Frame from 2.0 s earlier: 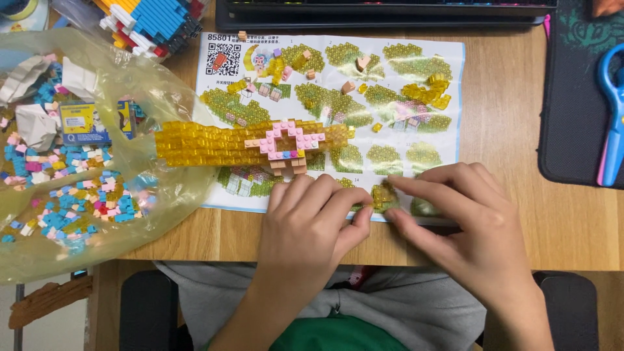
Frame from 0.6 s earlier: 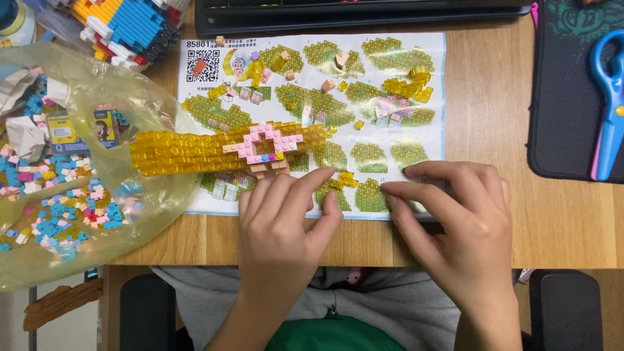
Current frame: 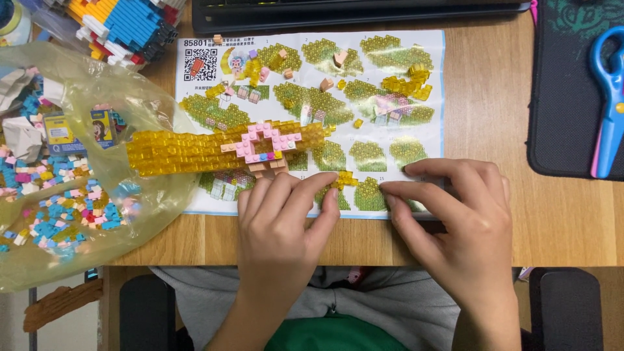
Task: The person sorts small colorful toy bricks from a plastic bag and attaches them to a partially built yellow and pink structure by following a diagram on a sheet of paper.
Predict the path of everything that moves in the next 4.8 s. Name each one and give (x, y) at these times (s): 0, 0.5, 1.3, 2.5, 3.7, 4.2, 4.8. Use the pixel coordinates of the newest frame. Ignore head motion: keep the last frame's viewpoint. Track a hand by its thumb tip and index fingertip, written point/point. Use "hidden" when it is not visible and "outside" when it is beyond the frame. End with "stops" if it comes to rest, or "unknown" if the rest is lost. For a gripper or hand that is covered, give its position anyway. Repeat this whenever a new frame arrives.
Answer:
tiny translucent yellow brick: (341, 84) (341, 84) (341, 84) (341, 84) (353, 88) (319, 72) (381, 149)
left hand: (331, 191)/(333, 176) (333, 191)/(335, 181) (329, 192)/(332, 183) (333, 196)/(334, 184) (329, 197)/(330, 190) (329, 191)/(329, 187) (326, 199)/(333, 191)
right hand: (393, 194)/(389, 188) (395, 192)/(389, 185) (347, 137)/(343, 102) (373, 145)/(379, 118) (351, 98)/(353, 80) (306, 70)/(302, 60) (324, 68)/(302, 59)

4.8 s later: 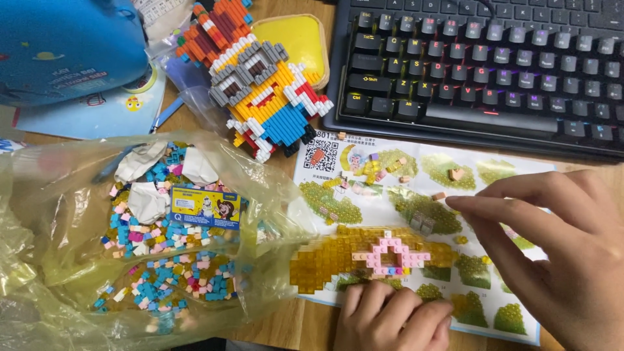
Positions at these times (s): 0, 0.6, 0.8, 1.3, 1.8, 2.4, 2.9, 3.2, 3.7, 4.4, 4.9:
left hand: (434, 313)/(447, 312) (437, 302)/(442, 298) (439, 306)/(441, 296) (441, 308)/(445, 301) (440, 308)/(445, 301) (440, 307)/(446, 301) (440, 308)/(447, 302) (441, 307)/(446, 300) (440, 307)/(446, 301) outside (170, 307)/(166, 302)
right hand: (468, 207)/(452, 198) (525, 335)/(527, 325) (501, 341)/(505, 331) (497, 339)/(492, 332) (494, 341)/(489, 336) (494, 342)/(488, 334) (493, 339)/(488, 333) (494, 339)/(489, 333) (495, 335)/(491, 332) (485, 350)/(477, 344) (215, 331)/(202, 318)

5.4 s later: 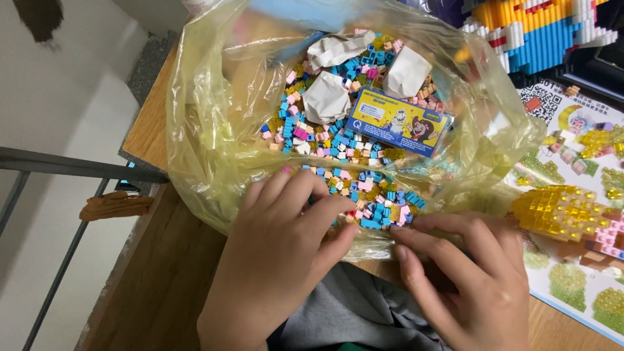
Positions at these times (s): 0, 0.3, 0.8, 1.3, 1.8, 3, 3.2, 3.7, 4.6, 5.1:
blue and yellow printed card: (399, 123) (399, 123) (399, 123) (399, 123) (399, 123) (407, 128) (395, 97) (263, 66) (284, 74) (284, 74)
left hand: (351, 223)/(345, 216) (346, 238)/(339, 228) (342, 242)/(338, 205) (353, 230)/(357, 180) (366, 208)/(354, 181) (377, 142)/(397, 113) (369, 122)/(379, 92) (286, 123)/(300, 101) (362, 171)/(354, 157) (373, 160)/(371, 145)
right hand: (402, 246)/(395, 231) (397, 241)/(398, 236) (395, 241)/(402, 233) (395, 241)/(402, 231) (396, 242)/(403, 233) (393, 243)/(398, 232) (393, 245)/(399, 233) (386, 217)/(381, 206) (469, 264)/(500, 259) outside

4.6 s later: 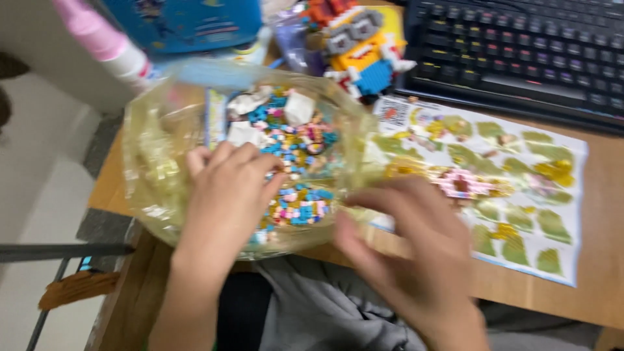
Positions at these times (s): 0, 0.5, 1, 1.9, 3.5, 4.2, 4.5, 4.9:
tiny translucent yellow brick: hidden (287, 162) (337, 212) (452, 281) hidden hidden hidden hidden
left hand: (287, 178)/(282, 171) (282, 165)/(283, 157) (333, 220)/(340, 203) (448, 284)/(442, 269) (290, 156)/(289, 136) (281, 157)/(281, 148) (278, 161)/(278, 152) (272, 155)/(278, 130)
right hand: (347, 212)/(362, 203) (532, 181)/(532, 178) (569, 184)/(564, 172) (454, 290)/(435, 267) unknown

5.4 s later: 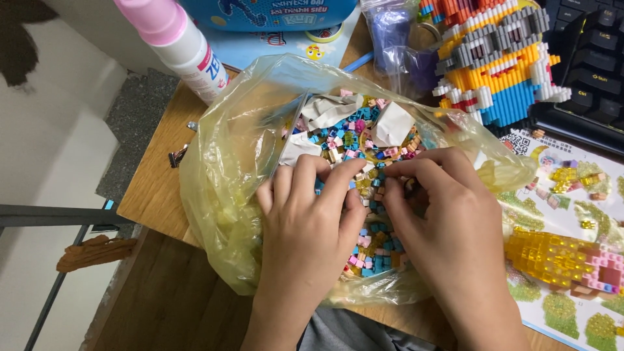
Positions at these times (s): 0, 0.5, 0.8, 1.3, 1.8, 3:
left hand: (349, 192)/(363, 163) (348, 196)/(360, 169) (345, 198)/(354, 180) (344, 196)/(354, 177) (340, 199)/(356, 183) (361, 190)/(367, 175)
right hand: (392, 183)/(386, 174) (380, 189)/(374, 169) (371, 180)/(369, 166) (385, 186)/(378, 174) (386, 198)/(373, 188) (384, 198)/(377, 180)

